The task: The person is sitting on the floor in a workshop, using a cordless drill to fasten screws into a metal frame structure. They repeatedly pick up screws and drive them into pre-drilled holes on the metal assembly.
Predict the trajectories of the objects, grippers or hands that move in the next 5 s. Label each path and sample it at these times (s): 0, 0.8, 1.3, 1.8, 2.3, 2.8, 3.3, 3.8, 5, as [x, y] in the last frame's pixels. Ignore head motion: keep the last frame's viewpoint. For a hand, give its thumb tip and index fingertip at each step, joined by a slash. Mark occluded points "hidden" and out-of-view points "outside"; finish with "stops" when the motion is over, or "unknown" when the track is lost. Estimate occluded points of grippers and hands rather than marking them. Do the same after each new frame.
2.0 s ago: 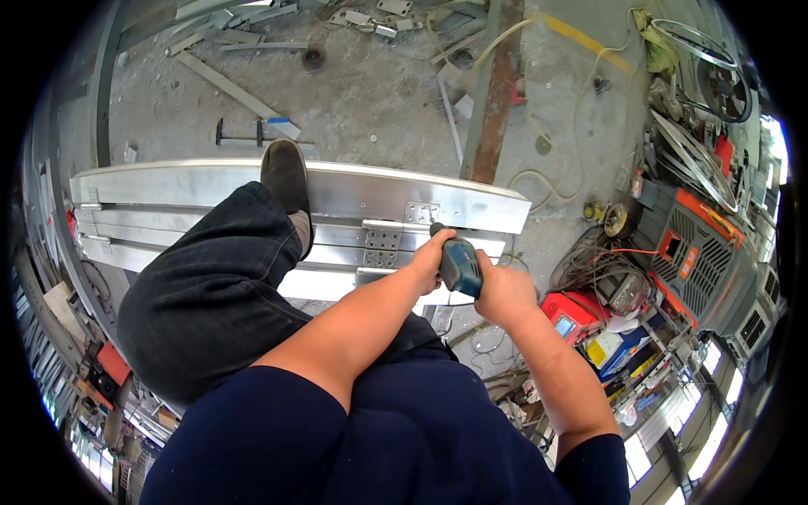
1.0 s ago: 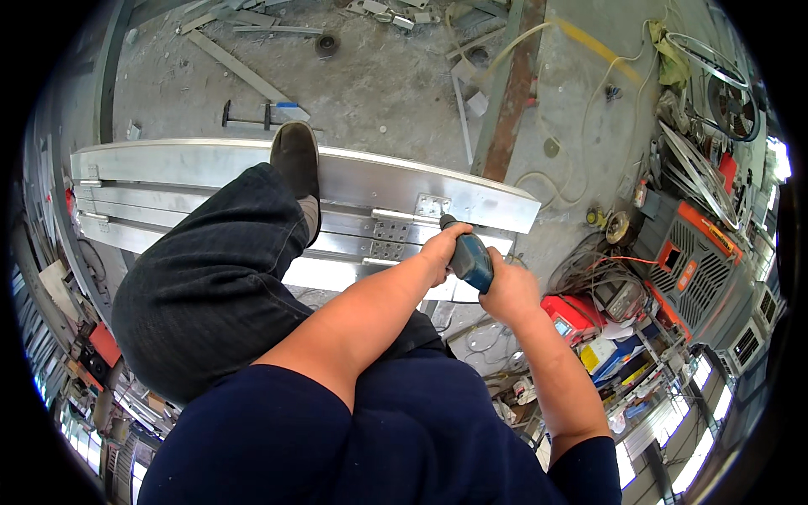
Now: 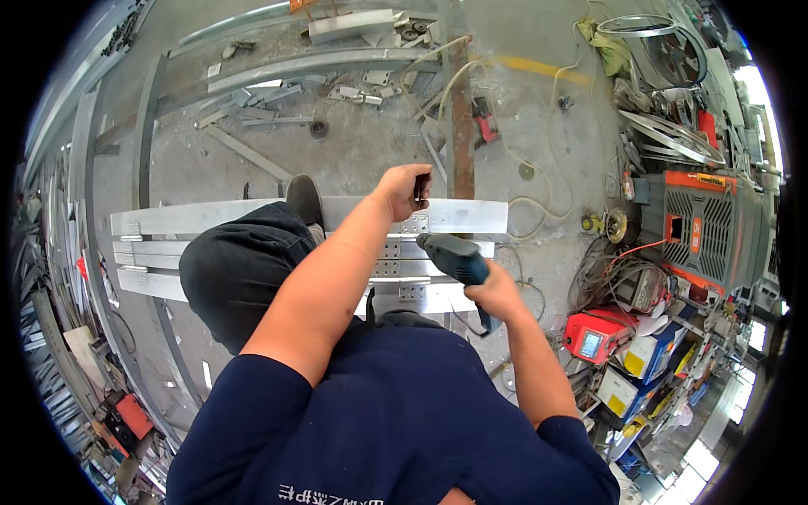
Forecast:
blue-gray electric drill: [457, 259] [526, 345] [522, 348] [525, 348] [525, 348] [488, 307] [448, 262] [446, 251] [450, 240]
left hand: [430, 172]/[423, 186] [433, 246]/[443, 238] [446, 254]/[449, 248] [451, 254]/[453, 251] [457, 255]/[458, 252] [442, 242]/[439, 248] [423, 235]/[429, 239] [423, 231]/[430, 233] [448, 219]/[446, 239]
right hand: [472, 289]/[475, 272] [522, 392]/[529, 363] [521, 396]/[525, 368] [522, 396]/[525, 368] [521, 396]/[526, 365] [491, 350]/[502, 325] [464, 297]/[469, 261] [463, 284]/[467, 247] [476, 263]/[469, 232]

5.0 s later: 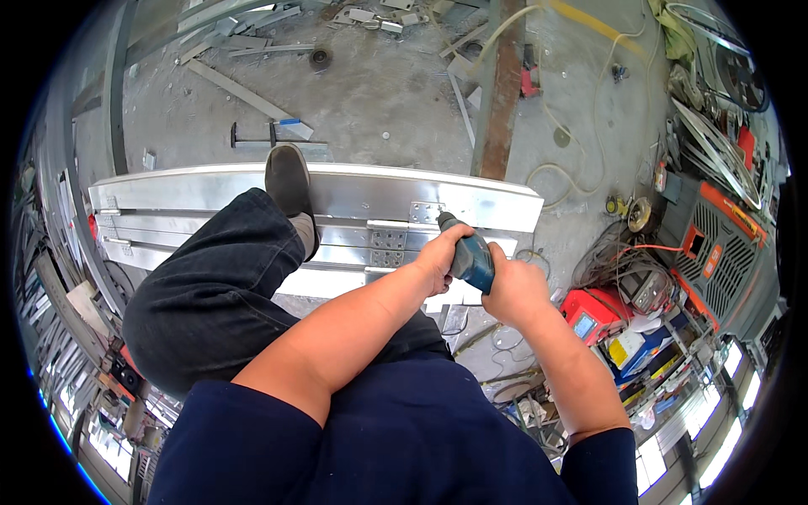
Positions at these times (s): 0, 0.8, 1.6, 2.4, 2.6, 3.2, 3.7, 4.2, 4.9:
left hand: [472, 228]/[465, 251] [462, 226]/[463, 248] [461, 227]/[466, 249] [458, 229]/[466, 247] [457, 226]/[468, 245] [459, 225]/[469, 245] [458, 226]/[472, 246] [459, 225]/[470, 245] [458, 215]/[455, 248]
right hand: [494, 294]/[495, 250] [501, 283]/[493, 242] [500, 283]/[493, 242] [498, 282]/[489, 241] [499, 278]/[490, 240] [501, 275]/[490, 236] stops

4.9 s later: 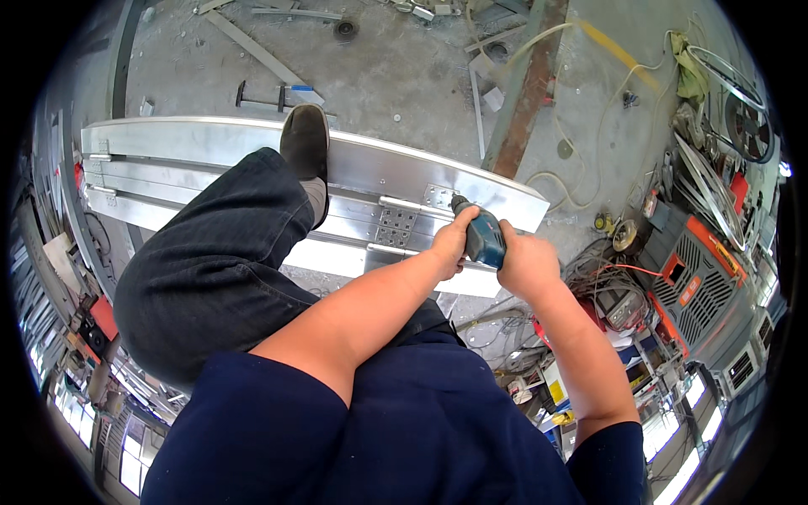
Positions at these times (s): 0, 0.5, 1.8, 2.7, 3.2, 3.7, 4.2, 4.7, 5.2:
blue-gray electric drill: [484, 236] [475, 225] [524, 386] [533, 402] [506, 362] [460, 299] [448, 263] [450, 261] [441, 257]
left hand: [474, 203]/[466, 235] [468, 156]/[453, 158] [496, 247]/[487, 253] [507, 247]/[497, 251] [469, 198]/[476, 203] [439, 213]/[442, 221] [428, 199]/[438, 207] [432, 204]/[440, 209] [445, 209]/[447, 231]
right hand: [512, 261]/[505, 227] [487, 254]/[494, 234] [503, 415]/[514, 388] [504, 426]/[518, 401] [481, 396]/[507, 360] [457, 343]/[481, 310] [454, 309]/[472, 268] stops

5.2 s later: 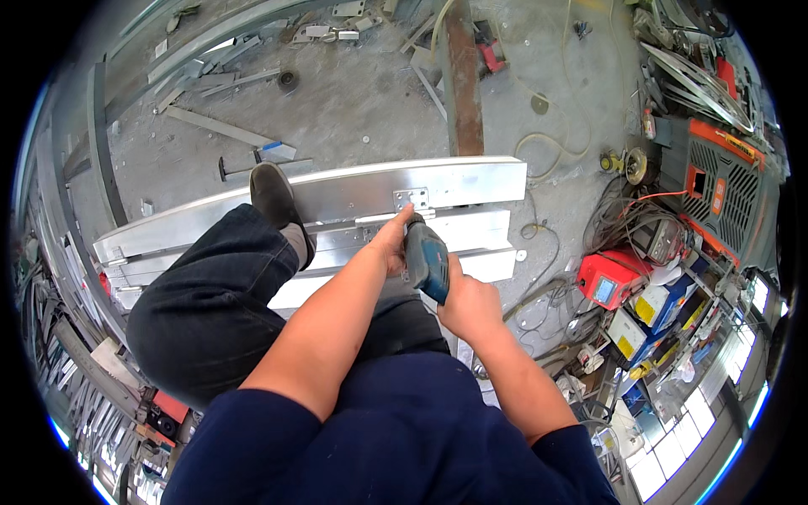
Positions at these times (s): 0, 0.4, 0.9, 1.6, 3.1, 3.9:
left hand: [417, 211]/[428, 231] [432, 221]/[439, 234] stops
right hand: [449, 301]/[454, 259] [457, 289]/[456, 243] [463, 284]/[457, 239] [466, 281]/[457, 239] unknown

